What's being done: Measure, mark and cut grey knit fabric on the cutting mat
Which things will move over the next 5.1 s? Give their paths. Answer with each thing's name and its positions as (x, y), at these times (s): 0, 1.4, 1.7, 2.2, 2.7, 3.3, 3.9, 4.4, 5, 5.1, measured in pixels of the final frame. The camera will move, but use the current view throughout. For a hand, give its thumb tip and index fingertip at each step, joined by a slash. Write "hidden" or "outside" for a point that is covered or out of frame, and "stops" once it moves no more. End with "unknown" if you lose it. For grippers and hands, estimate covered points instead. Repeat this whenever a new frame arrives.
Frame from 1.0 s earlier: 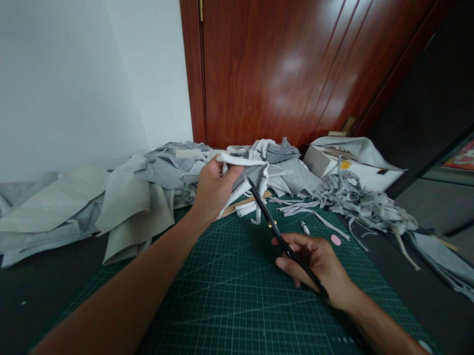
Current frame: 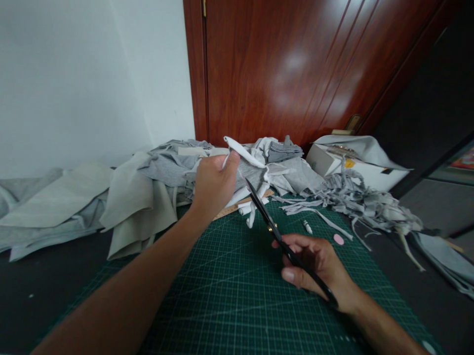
grey knit fabric piece: (247, 176) (251, 182) (251, 182) (250, 184) (254, 185) (249, 194) (248, 199) stops
left hand: (239, 150)/(229, 179) (246, 164)/(242, 182) (244, 164)/(246, 179) (243, 165)/(243, 180) (250, 169)/(247, 175) (256, 184)/(257, 180) (260, 189)/(261, 184) (261, 193)/(261, 188) (260, 195)/(259, 188) (259, 190)/(254, 183)
right hand: (277, 279)/(273, 253) (275, 268)/(274, 252) (274, 266)/(272, 251) (273, 267)/(271, 251) (276, 264)/(273, 247) (278, 266)/(275, 246) (276, 262)/(273, 246) stops

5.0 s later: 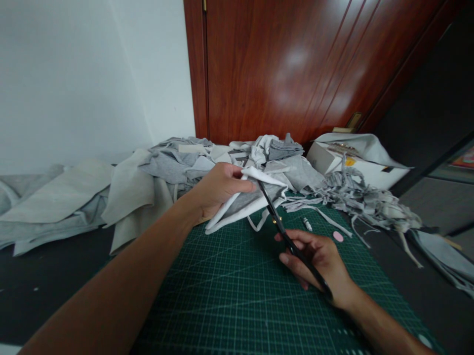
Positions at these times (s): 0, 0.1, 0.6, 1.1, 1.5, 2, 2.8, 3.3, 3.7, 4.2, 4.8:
black tailor's scissors: (289, 242) (290, 241) (292, 238) (292, 236) (291, 235) (292, 236) (291, 237) (292, 236) (291, 235) (292, 236) (289, 226)
grey knit fabric piece: (245, 199) (248, 197) (253, 194) (255, 197) (256, 198) (256, 200) (257, 200) (256, 200) (256, 198) (257, 200) (250, 203)
thin grey fabric offcut: hidden hidden hidden hidden hidden hidden hidden hidden hidden (282, 199) (267, 223)
left hand: (260, 191)/(259, 185) (258, 187)/(254, 180) (262, 178)/(260, 180) (272, 188)/(267, 192) (270, 189)/(267, 194) (272, 194)/(268, 194) (270, 192)/(266, 197) (272, 194)/(267, 196) (264, 175)/(261, 189) (264, 179)/(260, 197) (261, 188)/(252, 203)
right hand: (274, 259)/(272, 242) (276, 256)/(274, 241) (279, 254)/(275, 240) (286, 255)/(277, 237) (285, 256)/(278, 238) (283, 255)/(276, 238) (280, 257)/(274, 235) (277, 254)/(275, 238) (280, 254)/(276, 240) (286, 253)/(275, 240) (281, 246)/(279, 233)

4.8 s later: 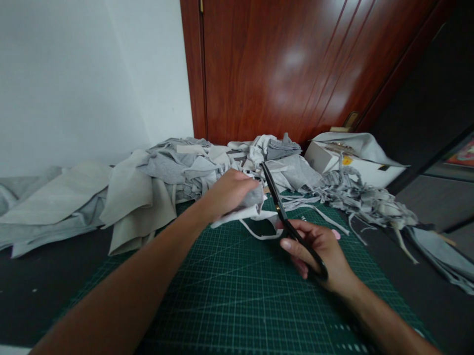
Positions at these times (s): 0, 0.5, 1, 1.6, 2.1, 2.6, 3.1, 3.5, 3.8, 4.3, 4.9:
black tailor's scissors: (287, 225) (295, 217) (291, 217) (293, 212) (316, 227) stops
grey knit fabric piece: (248, 202) (203, 228) (203, 228) (238, 218) (265, 212) (269, 227) (260, 246) (255, 240) stops
thin grey fabric offcut: (265, 222) (279, 223) hidden hidden hidden hidden hidden hidden hidden hidden hidden
left hand: (258, 187)/(250, 202) (271, 235)/(274, 226) unknown
right hand: (279, 244)/(277, 232) (306, 239)/(307, 227) (318, 239)/(313, 234) (294, 229)/(294, 211) (271, 212)/(279, 199) (273, 211)/(277, 201) (266, 246)/(257, 237) (270, 270)/(257, 224) (275, 269)/(260, 231) (276, 262)/(262, 223) (282, 274)/(264, 230)

